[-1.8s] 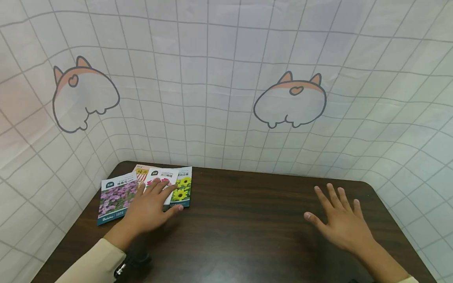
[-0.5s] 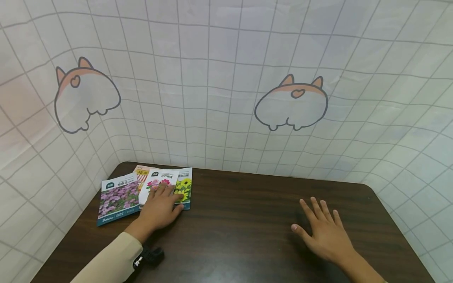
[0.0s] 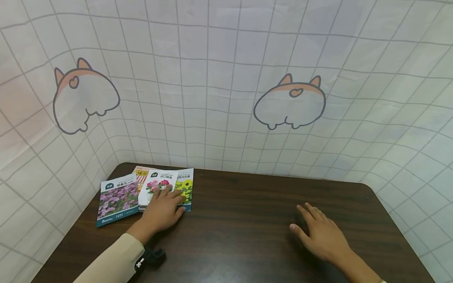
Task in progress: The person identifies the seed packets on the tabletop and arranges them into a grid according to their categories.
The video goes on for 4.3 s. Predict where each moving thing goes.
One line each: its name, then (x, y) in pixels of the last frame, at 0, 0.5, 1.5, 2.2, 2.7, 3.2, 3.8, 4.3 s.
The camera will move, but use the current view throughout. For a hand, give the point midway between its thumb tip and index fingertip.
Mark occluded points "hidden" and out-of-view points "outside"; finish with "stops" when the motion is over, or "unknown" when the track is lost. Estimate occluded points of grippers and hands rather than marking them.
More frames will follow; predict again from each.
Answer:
left hand: (187, 200) (193, 203) (170, 191) (164, 195) stops
right hand: (291, 213) (289, 213) (272, 206) (243, 202) (227, 200) (212, 196) (196, 196) (191, 201)

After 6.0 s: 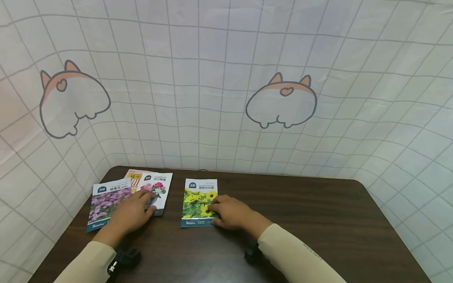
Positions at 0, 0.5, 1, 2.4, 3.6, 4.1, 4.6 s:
yellow flower seed packet: (200, 203) (212, 204) (223, 209) (259, 229) (273, 242) (277, 247) (278, 248)
right hand: (209, 211) (221, 215) (230, 219) (264, 237) (276, 248) stops

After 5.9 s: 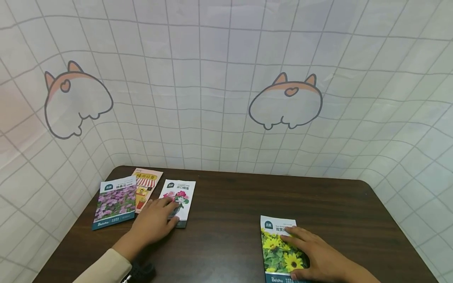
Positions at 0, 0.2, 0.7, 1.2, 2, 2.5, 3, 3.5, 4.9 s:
yellow flower seed packet: (282, 250) (282, 250) (282, 250) (281, 250) (280, 250) (277, 251) (274, 252) stops
white lotus seed packet: (175, 201) (178, 204) (184, 213) (188, 224) (197, 237) (201, 245) (206, 249) stops
left hand: (180, 209) (183, 211) (188, 220) (193, 229) (200, 241) (204, 249) (209, 254) stops

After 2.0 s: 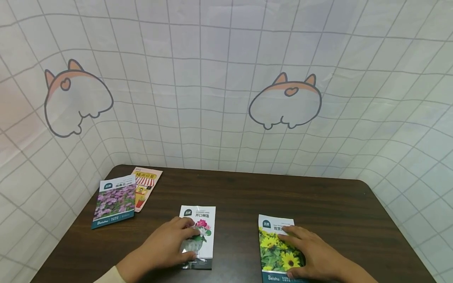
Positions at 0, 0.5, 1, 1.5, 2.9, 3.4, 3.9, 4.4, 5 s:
white lotus seed packet: (196, 236) (201, 244) (205, 248) stops
purple flower seed packet: (115, 201) (115, 201) (115, 201) (115, 201) (115, 201) (115, 201) (115, 201) (116, 196) (129, 195)
pink cartoon shop seed packet: (142, 188) (142, 188) (142, 188) (142, 188) (142, 188) (142, 188) (142, 188) (142, 188) (143, 175)
left hand: (199, 240) (204, 248) (209, 253) (211, 253) (211, 253) (189, 220) (152, 200) (132, 200) (144, 200)

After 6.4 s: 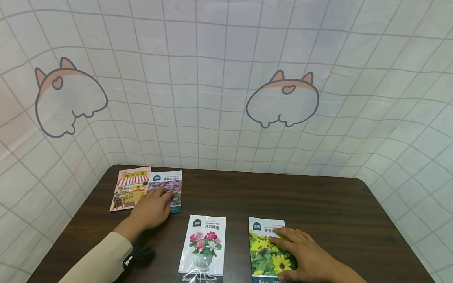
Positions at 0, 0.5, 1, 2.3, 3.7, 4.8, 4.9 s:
purple flower seed packet: (164, 191) (172, 192) (172, 192) (199, 188) (224, 189) (242, 191) (243, 191)
left hand: (174, 195) (175, 195) (165, 198) (192, 193) (215, 194) (231, 195) (232, 195)

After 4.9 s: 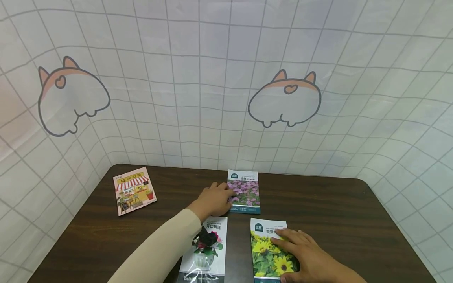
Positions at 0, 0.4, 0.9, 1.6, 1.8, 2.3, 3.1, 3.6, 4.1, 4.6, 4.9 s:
purple flower seed packet: (244, 192) (250, 192) (256, 192) (263, 193) stops
left hand: (233, 196) (239, 196) (246, 196) (253, 197) (255, 198) (256, 198) (256, 198) (255, 196) (234, 190) (205, 191) (184, 192)

